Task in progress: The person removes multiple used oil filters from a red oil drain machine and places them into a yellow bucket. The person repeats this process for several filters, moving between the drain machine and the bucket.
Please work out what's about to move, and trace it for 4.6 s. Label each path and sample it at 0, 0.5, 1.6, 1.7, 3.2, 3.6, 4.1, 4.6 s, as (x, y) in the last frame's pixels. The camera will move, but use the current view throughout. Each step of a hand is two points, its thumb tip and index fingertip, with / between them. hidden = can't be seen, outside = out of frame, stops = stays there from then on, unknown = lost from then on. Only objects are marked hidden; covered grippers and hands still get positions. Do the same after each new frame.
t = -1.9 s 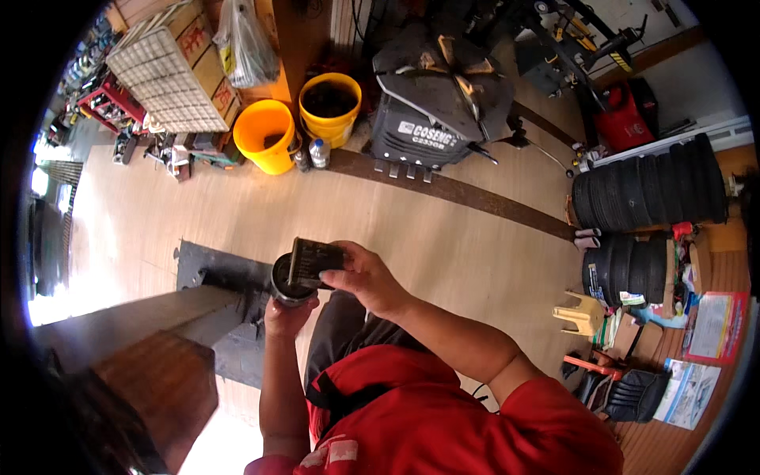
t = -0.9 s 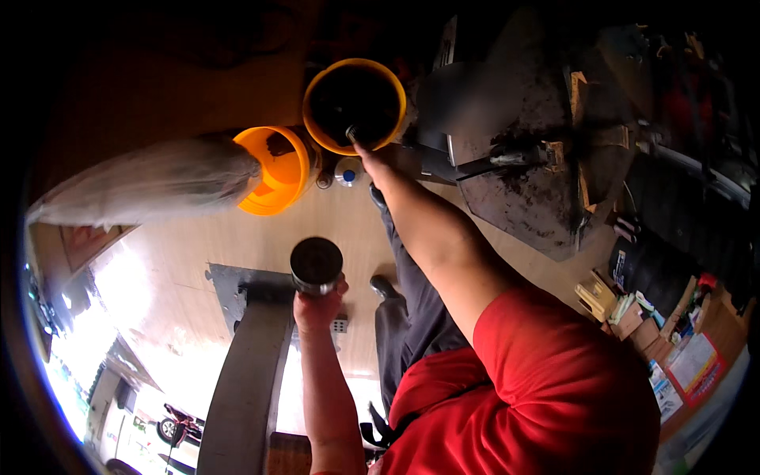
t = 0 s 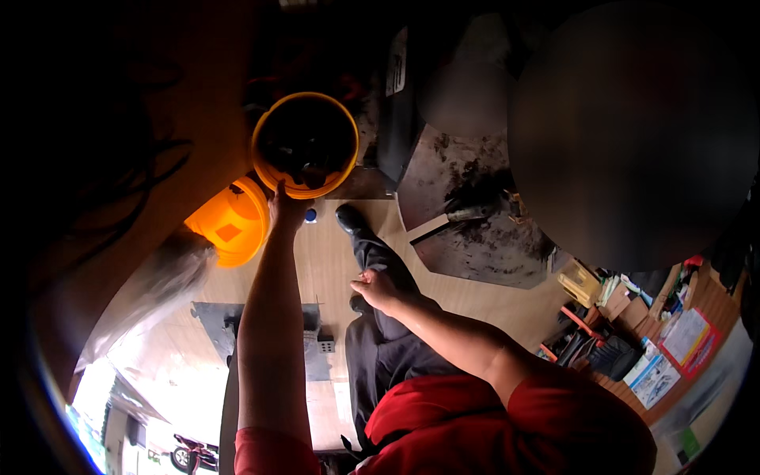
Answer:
left hand: (313, 200)/(287, 178) (308, 330)/(291, 317) (509, 348)/(512, 340) (507, 351)/(510, 344) (456, 440)/(459, 436) (480, 427)/(485, 419) (488, 435)/(492, 431) (484, 465)/(485, 465)
right hand: (351, 282)/(359, 279) (327, 294)/(337, 279) (399, 431)/(399, 427) (398, 432)/(397, 428) (412, 471)/(412, 468) outside/(433, 474) outside outside

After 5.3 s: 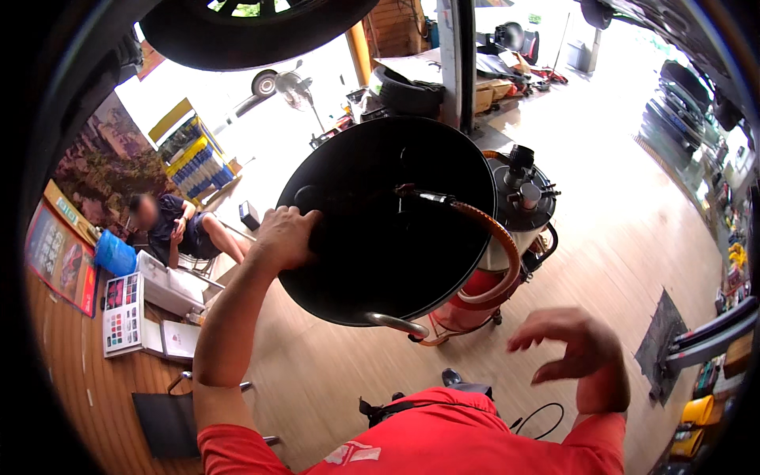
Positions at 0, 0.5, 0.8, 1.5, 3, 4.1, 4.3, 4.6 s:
large black oil filter: hidden (263, 210) (245, 226) (248, 249) (225, 335) (582, 411) (627, 393) (643, 380)
small oil filter with silver base: (309, 199) (309, 199) (309, 199) (303, 186) (521, 218) (652, 452) (669, 449) (659, 456)
left hand: (312, 251)/(314, 214) (263, 232)/(250, 190) (230, 249)/(231, 210) (243, 269)/(231, 237) (216, 358)/(242, 305) (584, 404)/(594, 397) (628, 387)/(631, 387) (646, 375)/(645, 378)
right hand: (531, 379)/(512, 339) (415, 146)/(412, 136) (342, 174)/(333, 161) (320, 193)/(302, 172) (550, 238)/(519, 219) (653, 463)/(649, 447) (666, 460)/(663, 444) (658, 465)/(658, 451)

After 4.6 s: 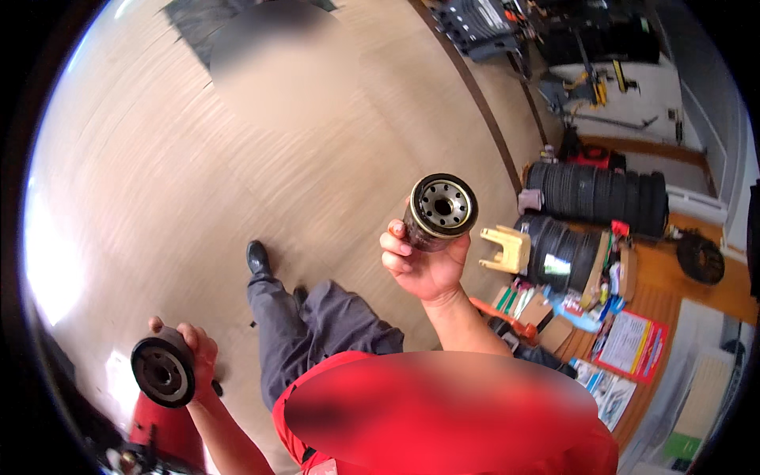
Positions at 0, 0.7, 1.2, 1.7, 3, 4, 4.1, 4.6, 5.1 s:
large black oil filter: (165, 368) outside outside outside outside hidden hidden hidden hidden
small oil filter with silver base: (439, 213) (554, 36) (516, 0) outside hidden hidden hidden hidden hidden
left hand: (151, 358)/(157, 321) outside outside outside outside outside outside (495, 91)/(491, 111) (507, 117)/(504, 125)
right hand: (470, 223)/(413, 208) (568, 51)/(547, 35) (525, 7)/(512, 2) outside outside outside outside outside (382, 21)/(371, 14)

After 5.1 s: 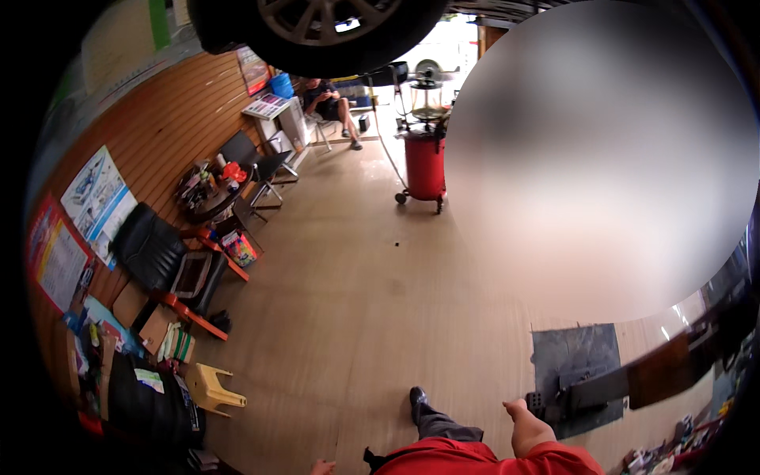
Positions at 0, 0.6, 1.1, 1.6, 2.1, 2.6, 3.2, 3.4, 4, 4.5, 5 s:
left hand: (332, 465)/(324, 465) (304, 411)/(298, 420) (256, 330)/(250, 333) (276, 278)/(272, 282) (279, 223)/(277, 228) (314, 120)/(314, 119) (363, 78)/(370, 74) (367, 81)/(376, 78) (366, 77)/(370, 75) (358, 73)/(360, 65) (356, 75)/(358, 67)
right hand: (495, 410)/(505, 410) (394, 298)/(405, 295) (403, 275)/(415, 279) (374, 224)/(384, 229) (378, 210)/(384, 216) (371, 204)/(376, 211) (406, 127)/(408, 131) (393, 95)/(398, 97) (371, 73)/(375, 71) (373, 87)/(378, 87) (379, 92)/(387, 91)

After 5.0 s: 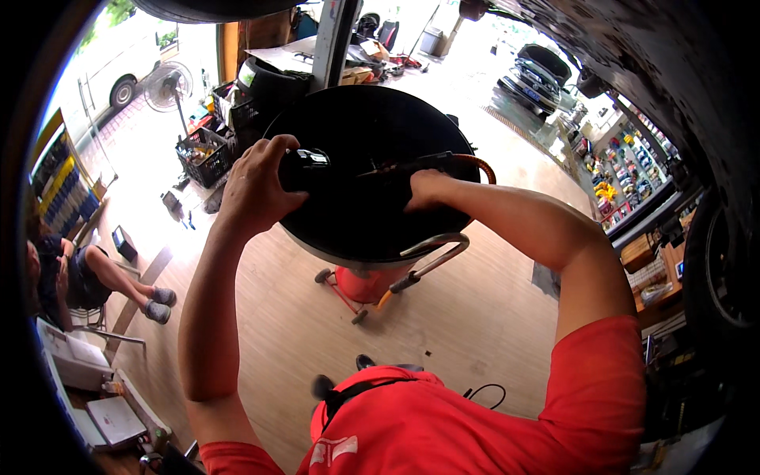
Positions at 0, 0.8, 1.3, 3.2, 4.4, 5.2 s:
glossy black oil filter: (304, 169) (314, 167) (324, 157) (452, 361) (598, 324) (641, 313)
black fuel filter with metal pipes: hidden (433, 154) (421, 160) (543, 335) (619, 376) (650, 348)
left hand: (299, 189)/(295, 144) (300, 187)/(314, 146) (304, 174)/(327, 141) (439, 375)/(461, 354) (598, 321)/(598, 325) (642, 309)/(642, 313)
right hand: (414, 211)/(422, 195) (462, 141)/(453, 135) (446, 148)/(436, 142) (546, 356)/(546, 343) (617, 379)/(615, 383) (648, 350)/(646, 354)

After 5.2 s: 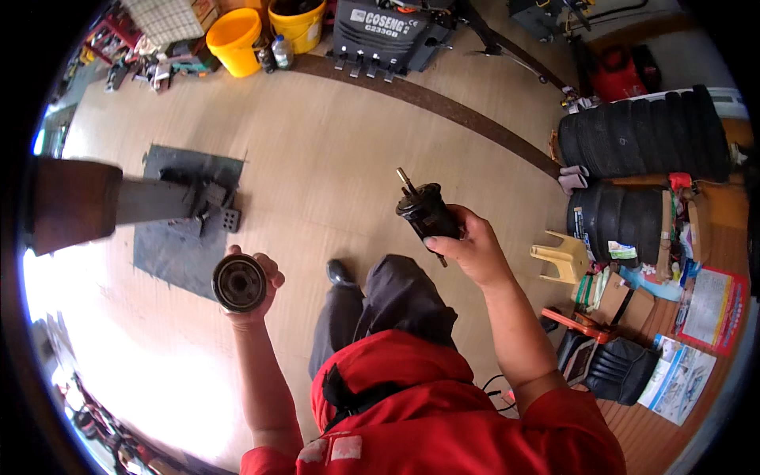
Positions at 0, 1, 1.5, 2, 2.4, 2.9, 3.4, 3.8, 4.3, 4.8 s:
glossy black oil filter: (240, 283) (182, 15) outside outside outside outside hidden hidden hidden hidden
black fuel filter with metal pipes: (429, 215) outside (293, 6) outside outside outside outside hidden hidden hidden
left hand: (222, 279)/(236, 249) (170, 17)/(184, 14) outside/(208, 1) outside outside (314, 2)/outside (267, 23)/(264, 13) (237, 91)/(220, 96) (479, 238)/(489, 252) (473, 196)/(484, 208)
right hand: (433, 241)/(437, 218) outside (288, 10)/(300, 15) (278, 26)/(289, 31) (272, 32)/(278, 35) (270, 25)/(274, 34) (266, 33)/(274, 38) (257, 40)/(260, 44) (251, 118)/(254, 123) (235, 248)/(238, 248)

